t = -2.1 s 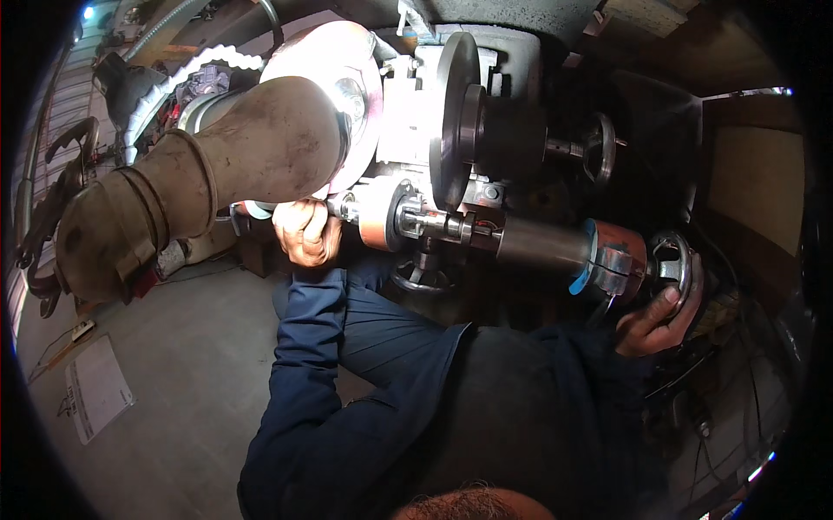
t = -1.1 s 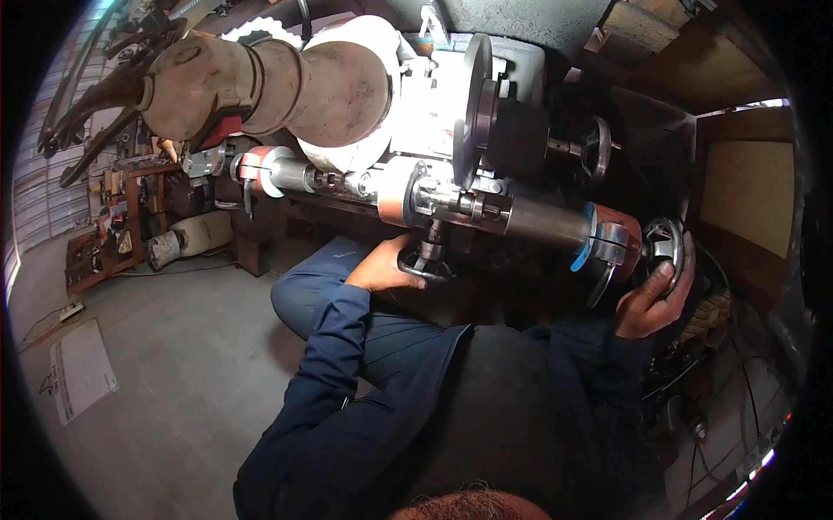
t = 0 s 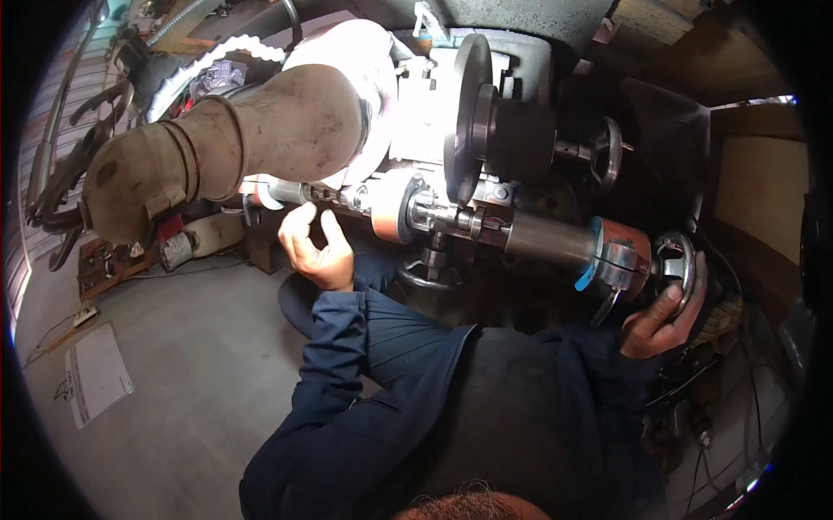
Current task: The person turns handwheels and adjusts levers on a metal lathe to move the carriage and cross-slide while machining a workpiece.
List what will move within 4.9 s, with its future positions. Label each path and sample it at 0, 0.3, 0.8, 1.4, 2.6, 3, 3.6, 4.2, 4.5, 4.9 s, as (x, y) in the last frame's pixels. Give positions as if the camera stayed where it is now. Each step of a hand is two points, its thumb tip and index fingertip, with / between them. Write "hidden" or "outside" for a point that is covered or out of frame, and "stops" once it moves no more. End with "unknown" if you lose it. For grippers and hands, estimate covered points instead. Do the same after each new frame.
left hand: (326, 213)/(314, 212) (423, 263)/(401, 251) (405, 245)/(426, 241) (409, 257)/(412, 253) (456, 287)/(433, 244) (455, 289)/(436, 233) (455, 290)/(437, 238) stops

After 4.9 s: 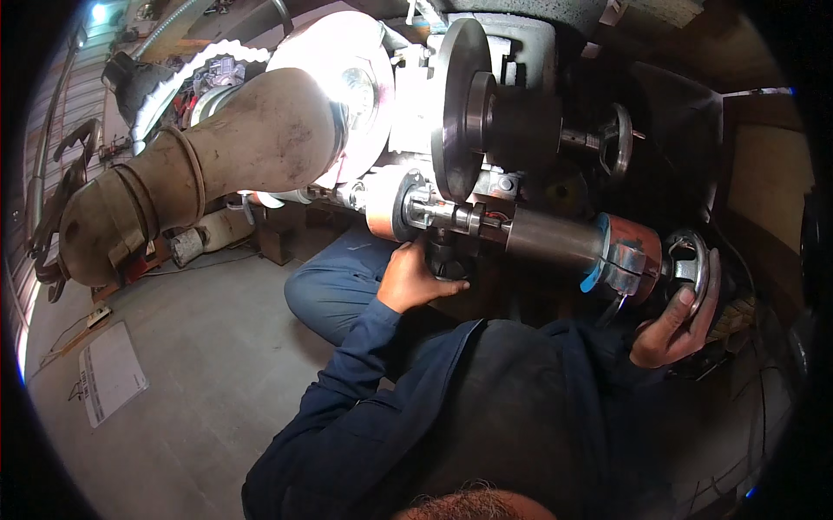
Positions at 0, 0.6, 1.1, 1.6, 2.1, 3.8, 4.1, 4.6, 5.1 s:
left hand: (461, 283)/(439, 233) (315, 184)/(342, 189) (331, 186)/(341, 202) (328, 184)/(339, 199) (327, 185)/(339, 195) (328, 184)/(337, 211) stops

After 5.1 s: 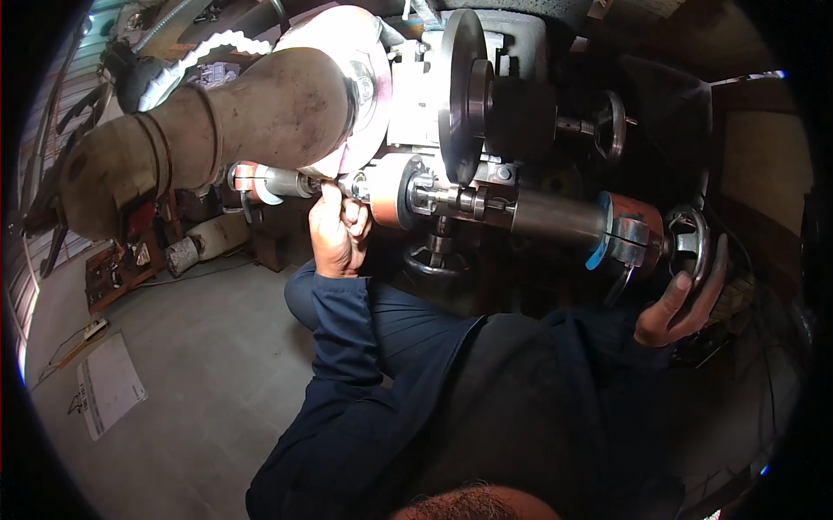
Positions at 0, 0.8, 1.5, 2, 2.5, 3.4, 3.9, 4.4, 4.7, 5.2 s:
right hand: (700, 269)/(716, 232) (705, 279)/(726, 237) (698, 249)/(713, 230) (699, 251)/(715, 231) (698, 252)/(714, 231) (697, 265)/(713, 234) stops

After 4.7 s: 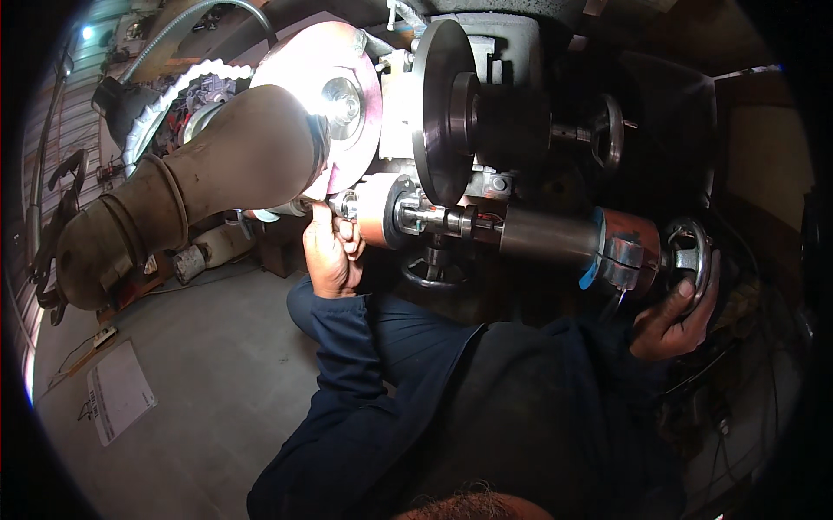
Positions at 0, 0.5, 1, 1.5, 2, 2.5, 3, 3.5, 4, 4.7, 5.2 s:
left hand: (311, 200)/(337, 227) (312, 199)/(338, 227) (312, 207)/(344, 230) (441, 292)/(434, 244) (447, 293)/(438, 238) (448, 294)/(436, 239) (451, 292)/(439, 234) (346, 214)/(335, 208) (344, 210)/(343, 212) (341, 207)/(328, 211) (341, 208)/(325, 209)
right hand: (695, 281)/(713, 251) (695, 280)/(714, 251) (694, 297)/(719, 246) (695, 306)/(716, 251) (696, 305)/(712, 252) (694, 305)/(710, 249) (693, 304)/(714, 249) (695, 293)/(718, 258) stops

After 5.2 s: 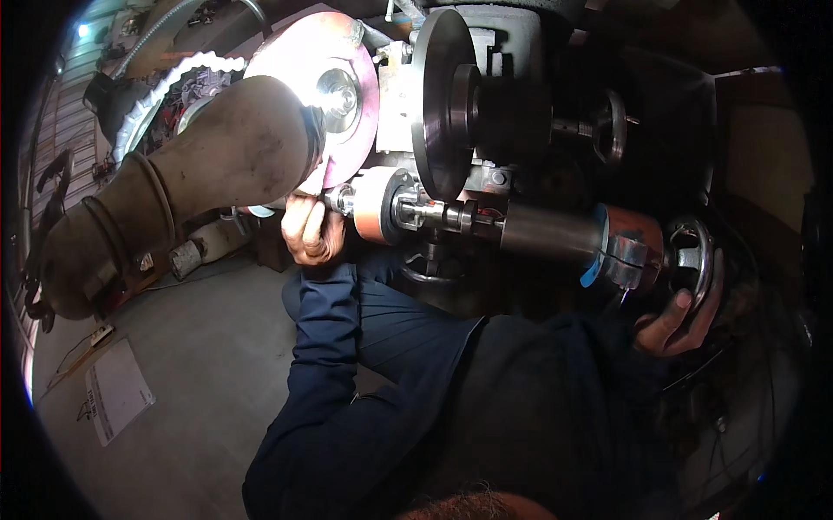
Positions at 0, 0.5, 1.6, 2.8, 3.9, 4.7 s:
large chrome spoked handwheel: (690, 257) (694, 249) (696, 271) (697, 262) (713, 226) (684, 237)
metal clamp lever: (239, 225) (239, 225) (239, 225) (276, 175) (248, 181) (271, 138)
steel shaft workpiece with orange drum: (379, 205) (384, 200) (399, 205) stops
left hand: (337, 202)/(321, 203) (339, 198)/(325, 197) (220, 209)/(214, 200) (240, 153)/(244, 145) (244, 235)/(238, 229) (267, 113)/(245, 93)
right hand: (697, 292)/(717, 246) (697, 276)/(719, 244) (690, 296)/(724, 264) (650, 188)/(646, 151) (671, 247)/(711, 232) (648, 268)/(701, 248)

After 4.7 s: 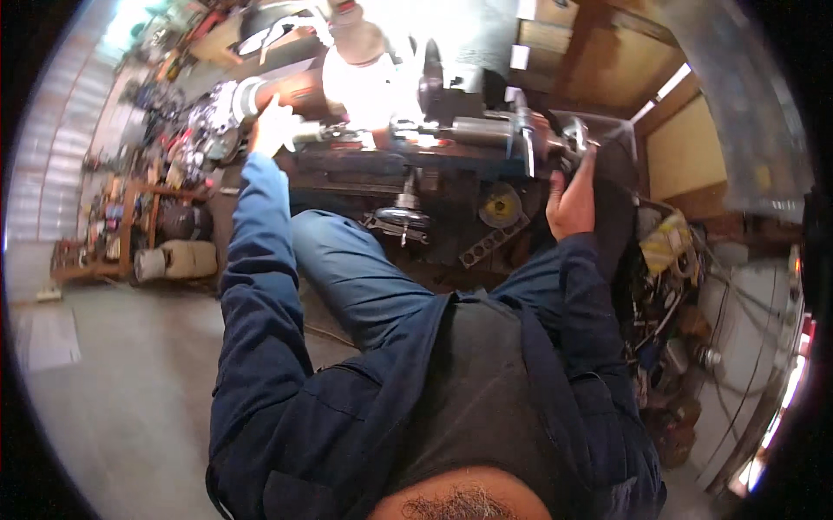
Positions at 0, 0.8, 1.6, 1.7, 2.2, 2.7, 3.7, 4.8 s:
metal clamp lever: (286, 135) (281, 152) (266, 151) (264, 154) (254, 172) stops
left hand: (292, 114)/(279, 97) (283, 123)/(274, 110) (274, 128)/(271, 131) (258, 131)/(249, 130) (374, 219)/(399, 227) (411, 234)/(384, 228) (422, 245)/(379, 229) (422, 245)/(380, 229)
right hand: (558, 172)/(587, 146) (584, 109)/(597, 106) (584, 127)/(581, 124) (585, 127)/(582, 124) (581, 124)/(578, 125) (582, 125)/(579, 125) (589, 134)/(585, 124) (589, 132)/(585, 125)

